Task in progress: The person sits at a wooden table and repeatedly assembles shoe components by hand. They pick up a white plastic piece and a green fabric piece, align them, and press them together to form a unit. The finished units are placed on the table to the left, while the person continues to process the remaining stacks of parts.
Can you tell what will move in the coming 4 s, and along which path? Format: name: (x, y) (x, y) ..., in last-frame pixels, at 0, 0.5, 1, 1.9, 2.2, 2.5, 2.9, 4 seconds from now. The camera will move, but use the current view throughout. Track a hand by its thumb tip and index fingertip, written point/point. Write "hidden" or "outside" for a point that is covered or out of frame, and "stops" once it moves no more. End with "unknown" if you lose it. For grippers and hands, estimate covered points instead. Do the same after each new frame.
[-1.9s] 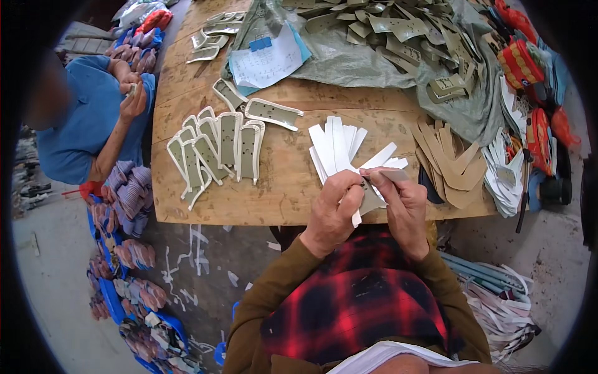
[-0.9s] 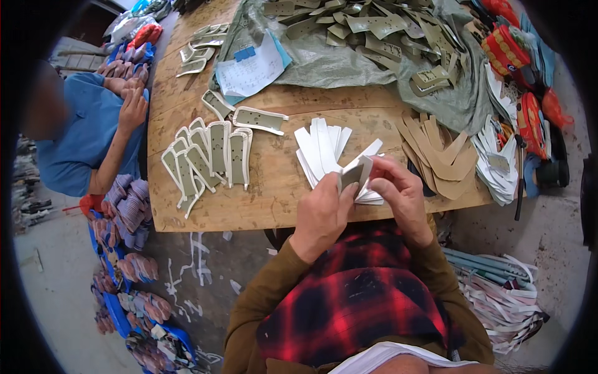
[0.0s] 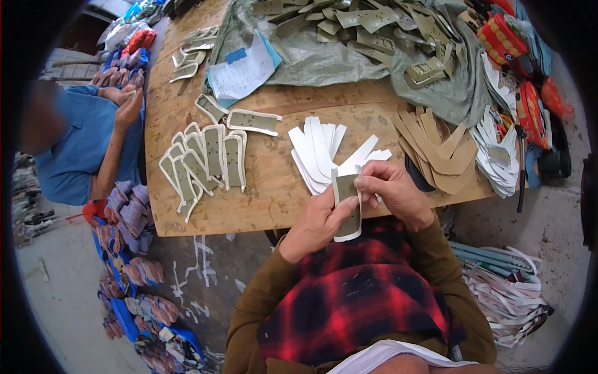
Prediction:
green piece with white edging: (347, 206) (214, 106) (206, 104) stops
white V-shaped plastic strip: (323, 159) (323, 159) (335, 164) (312, 164) (328, 179) (325, 181) (334, 187) (326, 178)
green perforated fabric piece: (425, 71) (425, 71) (425, 71) (425, 71) (411, 80) (418, 71) (377, 157) (371, 182)
left hand: (354, 199)/(360, 190) (217, 96)/(214, 98) (333, 185)/(316, 164) (332, 166)/(345, 157) (314, 170)/(336, 163) (303, 169)/(327, 155) (318, 170)/(342, 158) (327, 170)/(351, 161)
right hand: (358, 180)/(356, 186) (352, 168)/(356, 168) (359, 153)/(361, 149) (422, 65)/(425, 49) (412, 79)/(404, 66) (415, 71)/(414, 60) (372, 171)/(362, 154) (364, 193)/(360, 175)

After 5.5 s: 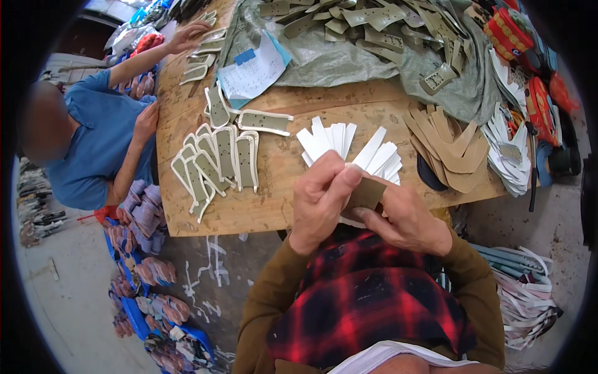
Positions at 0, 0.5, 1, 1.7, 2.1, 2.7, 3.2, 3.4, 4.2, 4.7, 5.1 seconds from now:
white V-shaped plastic strip: (351, 221) (355, 189) (366, 179) (364, 197) (364, 227) (232, 133) (189, 127) (189, 127) hidden hidden hidden
green perforated fabric piece: (366, 194) (367, 193) (354, 210) (371, 183) (363, 197) (223, 106) (193, 112) (193, 112) hidden hidden hidden
white V-shaped plastic strip: (322, 140) (322, 140) (322, 140) (322, 140) (322, 140) (322, 140) (331, 166) (326, 165) (332, 177) (326, 178) (324, 177)
green perforated fabric piece: (437, 79) (437, 79) (437, 79) (437, 79) (437, 79) (437, 79) (437, 79) (437, 79) (444, 74) (432, 57) (451, 87)
left hand: (355, 170)/(356, 180) (353, 183)/(361, 156) (349, 208)/(346, 200) (352, 179)/(354, 173) (370, 198)/(376, 187) (205, 84)/(201, 87) (339, 201)/(340, 186) (336, 178)/(346, 160) (329, 175)/(317, 178) (325, 174)/(317, 180) (321, 170)/(308, 178)
right hand: (366, 214)/(361, 193) (371, 198)/(360, 163) (376, 174)/(366, 171) (405, 171)/(383, 168) (377, 181)/(370, 185) (369, 176)/(366, 165) (354, 172)/(357, 167) (358, 176)/(361, 174) (457, 75)/(455, 67) (428, 58)/(431, 52) (444, 93)/(443, 85)

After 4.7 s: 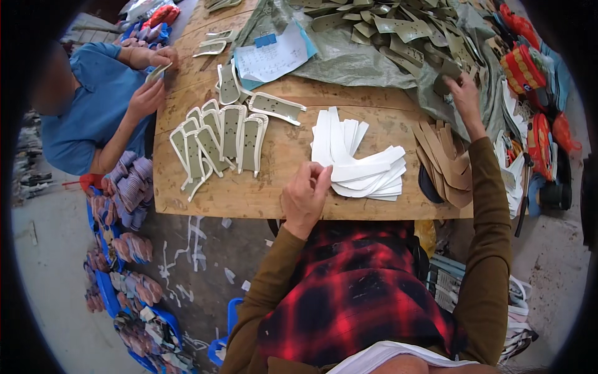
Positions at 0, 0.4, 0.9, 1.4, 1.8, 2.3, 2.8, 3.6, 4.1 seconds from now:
white V-shaped plastic strip: (338, 170) (333, 170) (347, 169) (349, 174) (350, 172) (352, 163) (371, 177) (380, 186) (391, 192)
green perforated fabric piece: (448, 77) (463, 108) (421, 165) (390, 174) (389, 177) (382, 199) (379, 204) (379, 201) (386, 209)
left hand: (331, 168)/(321, 172) (326, 164)/(311, 169) (337, 168)/(353, 160) (347, 174)/(369, 166) (349, 174)/(374, 169) (355, 168)/(367, 169) (356, 194)/(359, 189) (358, 199)/(370, 188) (374, 204)/(370, 198)
right hand: (445, 76)/(448, 72) (457, 112)/(457, 104) (417, 173)/(417, 157) (384, 186)/(376, 166) (384, 190)/(384, 171) (381, 210)/(385, 191) (379, 211)/(379, 198) (374, 207)/(378, 194) (370, 225)/(374, 211)

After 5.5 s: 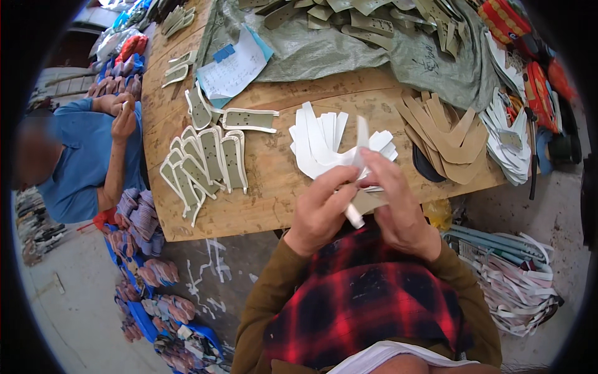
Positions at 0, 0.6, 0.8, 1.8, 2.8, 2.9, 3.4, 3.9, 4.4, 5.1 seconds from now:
white V-shaped plastic strip: (358, 173) (356, 175) (357, 176) (338, 176) (216, 110) stops
green perforated fabric piece: (368, 200) (352, 214) (358, 201) (353, 174) (214, 94) stops
white V-shaped plastic strip: (325, 155) (325, 155) (325, 155) (325, 155) (324, 169) (322, 173) (341, 170) (347, 187) (355, 185) (314, 191)
left hand: (354, 199)/(353, 185) (349, 208)/(341, 201) (354, 196)/(345, 193) (356, 189)/(353, 170) (258, 153)/(247, 143) (299, 182)/(304, 182) (324, 161)/(340, 152) (316, 170)/(336, 164) (316, 168)/(336, 165) (302, 164)/(329, 155)
right hand: (377, 198)/(369, 162) (366, 185)/(355, 177) (368, 185)/(359, 175) (377, 179)/(364, 171) (340, 174)/(340, 164) (342, 176)/(340, 166) (392, 8)/outside (442, 71)/(407, 58) (537, 348)/outside (406, 33)/(411, 25)

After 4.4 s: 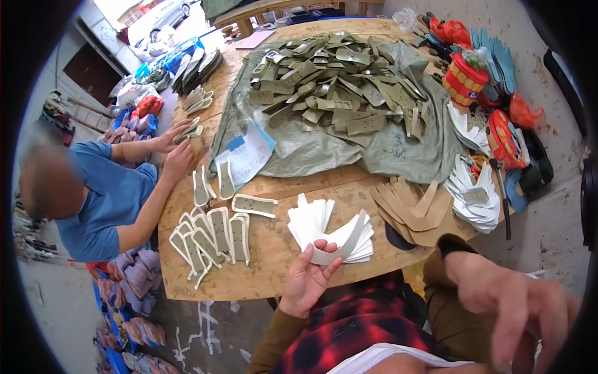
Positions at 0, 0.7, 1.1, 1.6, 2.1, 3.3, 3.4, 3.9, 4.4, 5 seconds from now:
white V-shaped plastic strip: (332, 254) (317, 252) (316, 249) (336, 252) (329, 249) (317, 253) (316, 252) (315, 245) (318, 259) (314, 260)
green perforated fabric piece: (366, 123) (371, 111) (382, 124) (402, 135) (398, 148) (352, 241) (352, 241) (349, 260) (340, 266) (337, 267)
left hand: (305, 246)/(320, 244) (294, 243)/(314, 236) (294, 244)/(315, 230) (315, 243)/(335, 232) (306, 242)/(326, 230) (314, 246)/(334, 233) (314, 246)/(335, 233) (311, 245)/(330, 237) (321, 264)/(321, 254) (312, 264)/(315, 255)
right hand: (480, 323)/(470, 350) (378, 126)/(382, 117) (387, 130)/(393, 125) (388, 152)/(388, 151) (400, 152)/(394, 147) (345, 256)/(338, 237) (345, 255)/(339, 237) (347, 266)/(348, 252) (349, 268)/(344, 258) (344, 269)/(342, 259)

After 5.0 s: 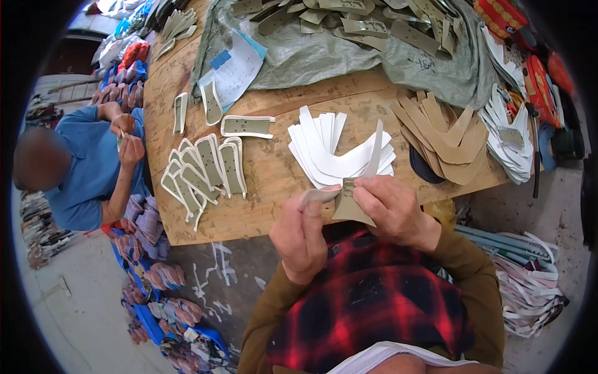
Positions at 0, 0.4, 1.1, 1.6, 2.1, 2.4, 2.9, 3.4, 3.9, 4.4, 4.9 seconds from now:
white V-shaped plastic strip: (320, 194) (329, 202) (336, 201) (333, 184) (347, 224) (340, 179) (351, 184) (349, 180) (352, 183) (325, 193) (204, 110)
green perforated fabric piece: (350, 204) (350, 203) (353, 202) (350, 198) (365, 219) (330, 220) (335, 226) (346, 209) (352, 196) (341, 199) (220, 118)
left hand: (318, 201)/(322, 189) (324, 208)/(333, 192) (332, 196)/(338, 188) (332, 187)/(334, 185) (358, 208)/(362, 187) (337, 213)/(329, 205) (342, 218)/(325, 215) (338, 203)/(330, 204) (341, 193)/(335, 187) (345, 201)/(350, 189) (228, 122)/(213, 117)
right hand: (360, 204)/(358, 193) (362, 205)/(360, 192) (355, 224)/(341, 188) (357, 211)/(343, 183) (362, 208)/(347, 170) (372, 201)/(357, 178) (357, 181)/(345, 175) (358, 186)/(347, 178) (368, 184)/(354, 178) (353, 186)/(344, 186) (359, 157)/(356, 149)

